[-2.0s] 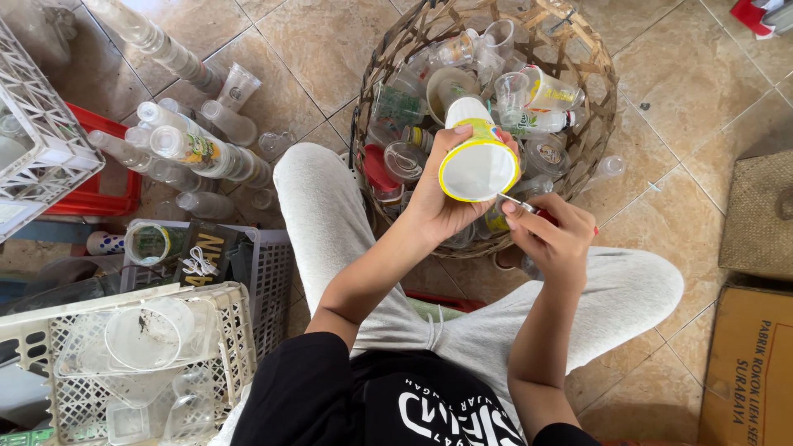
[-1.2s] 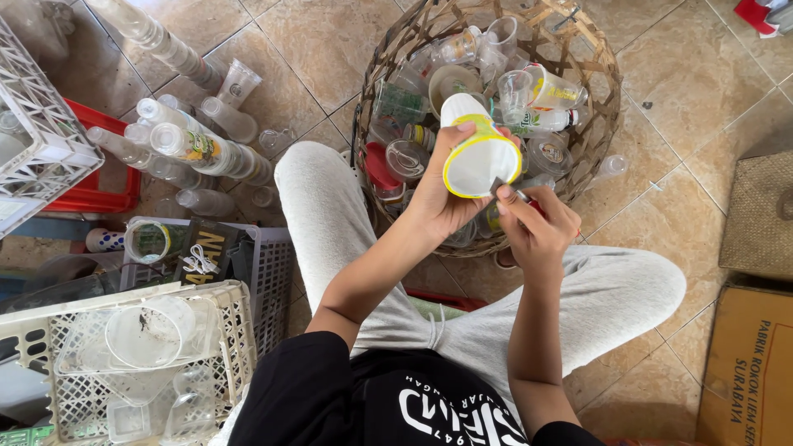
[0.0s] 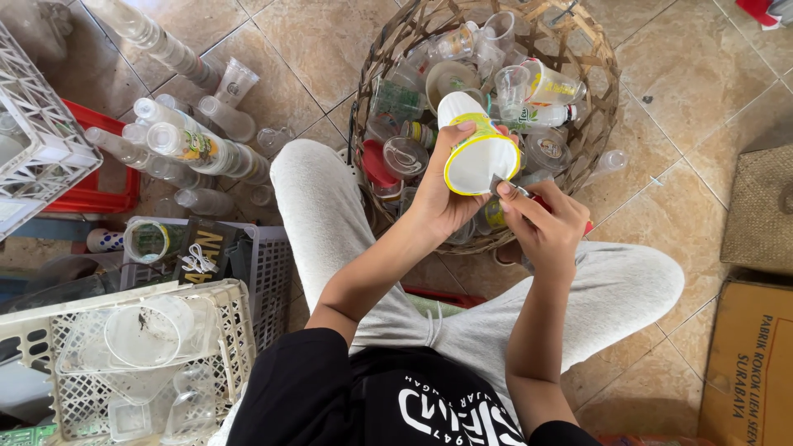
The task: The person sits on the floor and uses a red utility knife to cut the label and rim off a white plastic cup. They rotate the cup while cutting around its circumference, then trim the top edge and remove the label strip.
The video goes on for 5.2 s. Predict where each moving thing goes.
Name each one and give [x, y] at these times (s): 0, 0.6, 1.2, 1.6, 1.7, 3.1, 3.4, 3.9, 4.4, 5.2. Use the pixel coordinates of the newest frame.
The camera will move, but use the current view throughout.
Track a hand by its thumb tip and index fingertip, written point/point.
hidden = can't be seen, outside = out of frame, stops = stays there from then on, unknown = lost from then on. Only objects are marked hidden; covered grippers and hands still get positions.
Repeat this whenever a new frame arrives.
white plastic cup with yellow label: [476, 142] [477, 151] [483, 159] [475, 149] [472, 149] [480, 156] [481, 155] [468, 151] [474, 160] [479, 154]
red utility knife: [541, 203] [546, 186] [557, 191] [542, 206] [540, 204] [582, 206] [542, 210] [565, 224] [578, 209] [564, 220]
left hand: [468, 120]/[501, 125] [473, 126]/[503, 134] [477, 131]/[505, 142] [467, 125]/[499, 131] [465, 130]/[495, 132] [477, 133]/[498, 139] [478, 128]/[506, 138] [461, 129]/[486, 133] [466, 134]/[495, 139] [474, 131]/[499, 136]
right hand: [506, 196]/[498, 186] [526, 179]/[523, 169] [536, 190]/[534, 181] [509, 202]/[504, 196] [508, 201]/[502, 195] [563, 191]/[563, 182] [509, 209]/[505, 204] [538, 221]/[540, 220] [562, 187]/[559, 190] [547, 205]/[547, 195]

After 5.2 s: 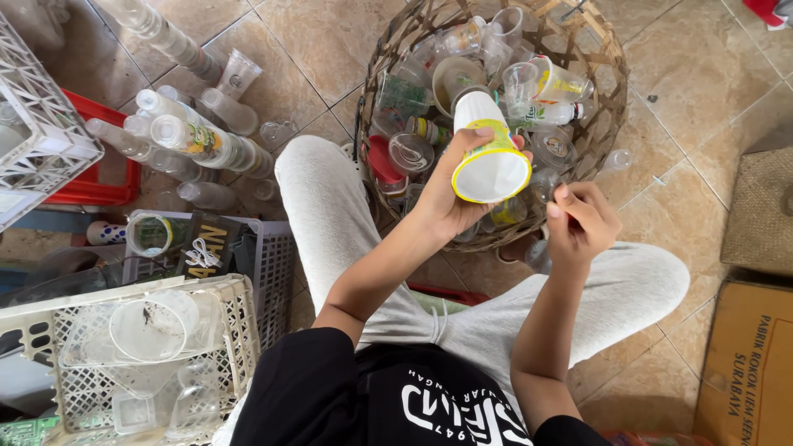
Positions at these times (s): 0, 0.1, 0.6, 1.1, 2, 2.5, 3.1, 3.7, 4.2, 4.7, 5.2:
white plastic cup with yellow label: [487, 149] [488, 145] [492, 136] [499, 137] [500, 139] [502, 139] [501, 142] [528, 126] [493, 132] [451, 179] [455, 208]
red utility knife: [571, 217] [575, 211] [567, 209] [566, 209] [563, 204] [563, 202] [563, 202] [566, 218] [546, 223] [528, 233] [534, 236]
left hand: [484, 125]/[508, 131] [486, 131]/[508, 133] [504, 143]/[519, 135] [517, 147]/[522, 134] [510, 134]/[532, 138] [515, 137]/[534, 135] [514, 137]/[532, 137] [519, 194]/[519, 115] [534, 198]/[497, 104] [504, 203]/[446, 127] [512, 231]/[443, 160]
right hand: [554, 201]/[554, 191] [566, 206]/[563, 187] [544, 188]/[584, 169] [548, 185]/[568, 172] [542, 186]/[568, 168] [543, 185]/[564, 170] [543, 185]/[568, 168] [551, 189]/[580, 192] [527, 227]/[538, 213] [510, 234]/[513, 225] [515, 247]/[516, 246]

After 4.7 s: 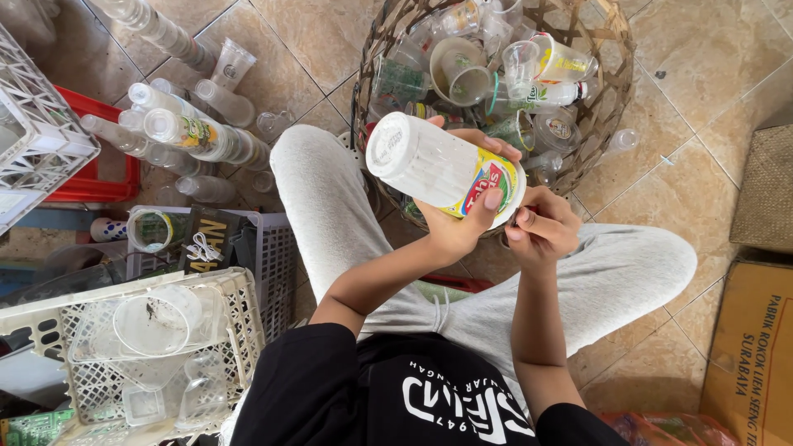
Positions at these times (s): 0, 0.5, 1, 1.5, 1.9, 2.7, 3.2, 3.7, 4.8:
white plastic cup with yellow label: [446, 170] [451, 200] [444, 192] [440, 168] [444, 154] [458, 179] [463, 184] [456, 185] [470, 186]
red utility knife: [528, 223] [534, 226] [519, 221] [513, 212] [513, 209] [528, 211] [532, 210] [530, 206] [537, 221]
left hand: [501, 194]/[440, 115] [510, 223]/[437, 150] [506, 201]/[424, 144] [501, 185]/[434, 124] [497, 173]/[457, 121] [522, 193]/[455, 133] [522, 196]/[457, 138] [516, 195]/[450, 142] [524, 215]/[467, 143]
right hand: [509, 224]/[513, 215] [515, 237]/[516, 236] [513, 225]/[511, 213] [507, 217]/[510, 205] [508, 212]/[511, 202] [522, 215]/[521, 203] [532, 211]/[526, 202] [528, 210]/[522, 198] [541, 213]/[537, 204]

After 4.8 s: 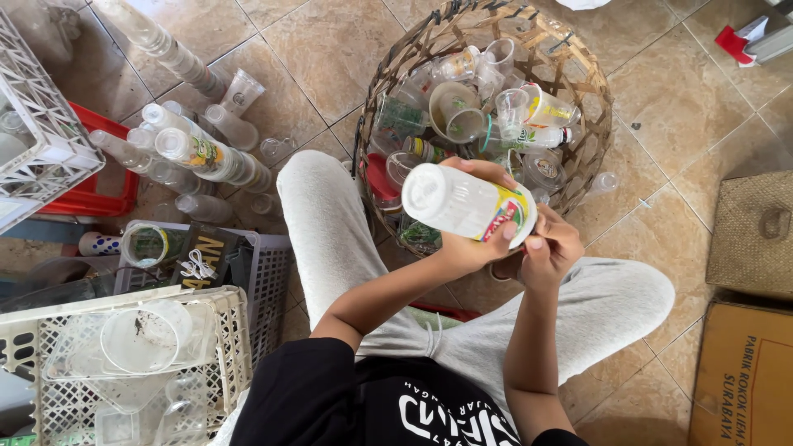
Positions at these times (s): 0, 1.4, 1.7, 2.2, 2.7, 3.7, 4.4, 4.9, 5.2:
white plastic cup with yellow label: [468, 206] [478, 218] [471, 212] [477, 222] [456, 207] [475, 177] [455, 158] [451, 156] [445, 155]
red utility knife: [530, 243] [535, 243] [529, 250] [534, 244] [516, 246] [519, 240] [498, 236] [492, 227] [492, 227]
left hand: [518, 233]/[466, 167] [527, 240]/[487, 176] [522, 235]/[482, 172] [525, 243]/[489, 185] [503, 235]/[465, 168] [502, 232]/[469, 145] [493, 183]/[463, 140] [487, 179]/[459, 141] [480, 181]/[454, 142]
right hand: [533, 236]/[530, 228] [553, 236]/[550, 236] [546, 244]/[544, 238] [551, 240]/[551, 237] [533, 233]/[526, 230] [540, 230]/[531, 223] [484, 230]/[489, 219] [484, 221]/[484, 207] [482, 222]/[483, 209]

